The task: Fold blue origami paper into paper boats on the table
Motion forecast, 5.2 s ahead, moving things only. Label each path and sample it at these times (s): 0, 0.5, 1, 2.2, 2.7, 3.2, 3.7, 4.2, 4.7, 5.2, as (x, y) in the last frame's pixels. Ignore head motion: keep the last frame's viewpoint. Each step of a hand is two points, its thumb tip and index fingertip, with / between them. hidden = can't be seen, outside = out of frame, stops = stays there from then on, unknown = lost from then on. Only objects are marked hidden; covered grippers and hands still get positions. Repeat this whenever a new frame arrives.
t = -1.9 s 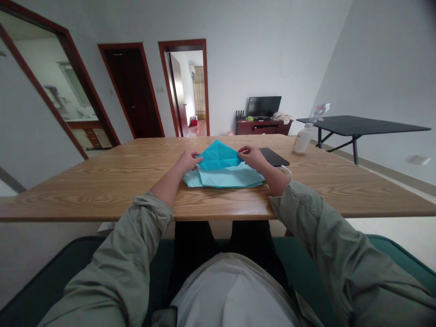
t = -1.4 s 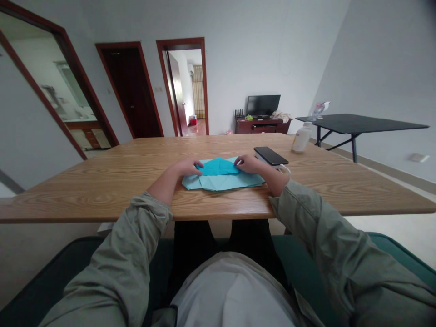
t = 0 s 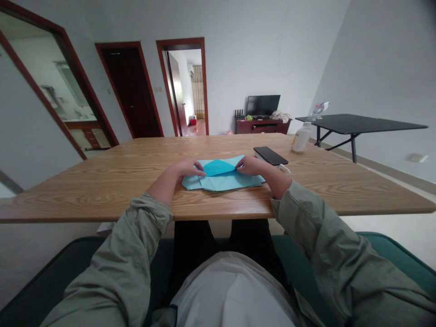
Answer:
bright blue origami paper: (219, 168) (218, 167) (217, 165) (218, 167) (218, 167) (218, 167) (220, 162) (223, 140) (218, 147) (219, 146)
left hand: (204, 176)/(202, 172) (203, 179)/(204, 171) (204, 169)/(204, 171) (203, 169)/(204, 167) (202, 171)/(205, 167) (209, 172)/(209, 171) (215, 158)/(215, 157) (222, 151)/(220, 146) (219, 150)/(221, 143) (219, 150)/(219, 141)
right hand: (239, 170)/(236, 170) (236, 172)/(234, 171) (232, 173)/(229, 171) (237, 170)/(235, 166) (237, 169)/(231, 165) (225, 175)/(223, 167) (222, 172)/(222, 161) (226, 150)/(223, 151) (217, 155)/(214, 145) (218, 154)/(216, 138)

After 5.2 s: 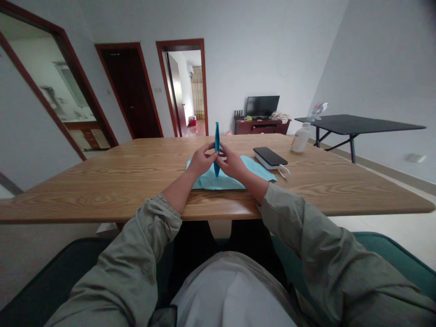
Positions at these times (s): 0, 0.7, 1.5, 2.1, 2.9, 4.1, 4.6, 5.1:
bright blue origami paper: (217, 149) (216, 153) (218, 153) (219, 153) (214, 158) (208, 156) (207, 158) (211, 154)
left hand: (218, 153)/(218, 144) (214, 156)/(216, 145) (209, 153)/(211, 149) (208, 154)/(210, 151) (208, 153)/(208, 148) (208, 149)/(210, 153) (208, 153)/(210, 150) unknown
right hand: (216, 157)/(215, 141) (219, 156)/(215, 146) (222, 153)/(223, 152) (224, 152)/(226, 152) (227, 159)/(221, 146) (213, 167)/(206, 150) (207, 177)/(205, 153) (217, 163)/(209, 150)

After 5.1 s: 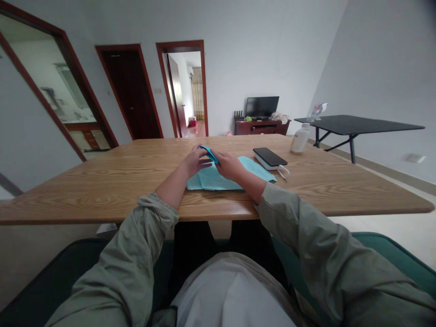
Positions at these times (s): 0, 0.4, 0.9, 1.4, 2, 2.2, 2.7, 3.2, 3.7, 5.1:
bright blue origami paper: (211, 154) (211, 156) (216, 168) (216, 170) (216, 171) (217, 171) (218, 170) (216, 172) (218, 173) (221, 180)
right hand: (216, 163)/(209, 150) (220, 166)/(210, 154) (226, 176)/(216, 169) (223, 178)/(217, 173) (221, 170)/(222, 173) (222, 167)/(222, 167) (226, 169)/(219, 156) (222, 172)/(218, 167) (220, 167)/(224, 162) (220, 173)/(224, 164)

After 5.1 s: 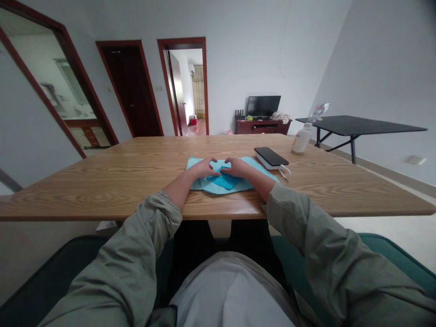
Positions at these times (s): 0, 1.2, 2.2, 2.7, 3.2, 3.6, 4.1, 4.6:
bright blue origami paper: (222, 179) (214, 151) (220, 155) (218, 153) (220, 160) (223, 152) stops
left hand: (219, 176)/(216, 163) (211, 147)/(207, 143) (218, 154)/(218, 158) (216, 153)/(212, 150) (221, 160)/(219, 158) (220, 156)/(217, 153) (221, 154)/(219, 151) (223, 157)/(220, 149)
right hand: (221, 171)/(225, 163) (219, 159)/(218, 155) (220, 160)/(219, 160) (220, 159)/(220, 147) (220, 158)/(219, 159) (228, 147)/(227, 149) (220, 157)/(220, 145) (217, 161)/(213, 156)

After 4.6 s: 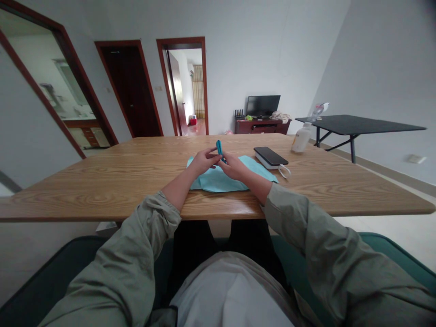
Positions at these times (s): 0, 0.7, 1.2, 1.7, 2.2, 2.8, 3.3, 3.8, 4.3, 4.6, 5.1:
bright blue origami paper: (220, 151) (219, 155) (218, 157) (218, 158) (221, 159) (218, 159) (217, 160) (218, 162) stops
left hand: (222, 157)/(219, 149) (221, 156)/(219, 149) (218, 159)/(219, 150) (214, 156)/(217, 149) (216, 154)/(218, 149) (219, 158)/(215, 147) (218, 161)/(216, 158) (218, 170)/(220, 164) (219, 169)/(221, 165) (217, 171)/(219, 168) (216, 174)/(215, 170)
right hand: (217, 161)/(212, 156) (218, 159)/(214, 146) (221, 159)/(217, 146) (226, 159)/(218, 148) (228, 159)/(219, 149) (221, 157)/(220, 148) (221, 160)/(221, 160) (221, 168)/(221, 168) (221, 167)/(220, 167) (221, 167)/(220, 168) (223, 172)/(225, 173)

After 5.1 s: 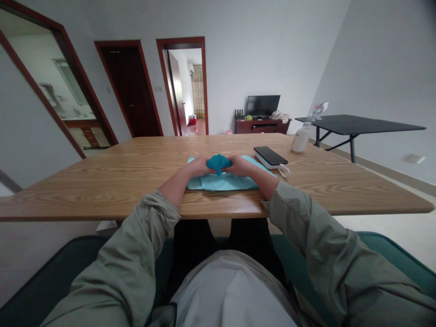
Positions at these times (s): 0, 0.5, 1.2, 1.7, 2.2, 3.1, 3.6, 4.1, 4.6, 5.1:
bright blue origami paper: (219, 163) (219, 164) (217, 164) (216, 167) (215, 170) (216, 173) (218, 174) stops
left hand: (216, 173)/(216, 169) (220, 163)/(218, 164) (219, 161)/(217, 159) (218, 162)/(217, 160) (213, 165)/(212, 164) (207, 172)/(213, 169) (212, 176)/(213, 170) unknown
right hand: (223, 171)/(226, 172) (222, 167)/(221, 167) (222, 159)/(221, 159) (226, 161)/(223, 162) (228, 164)/(225, 166) (230, 164)/(224, 164) (227, 162)/(224, 165) (226, 163)/(223, 166) (230, 161)/(227, 165) (229, 166)/(221, 163)

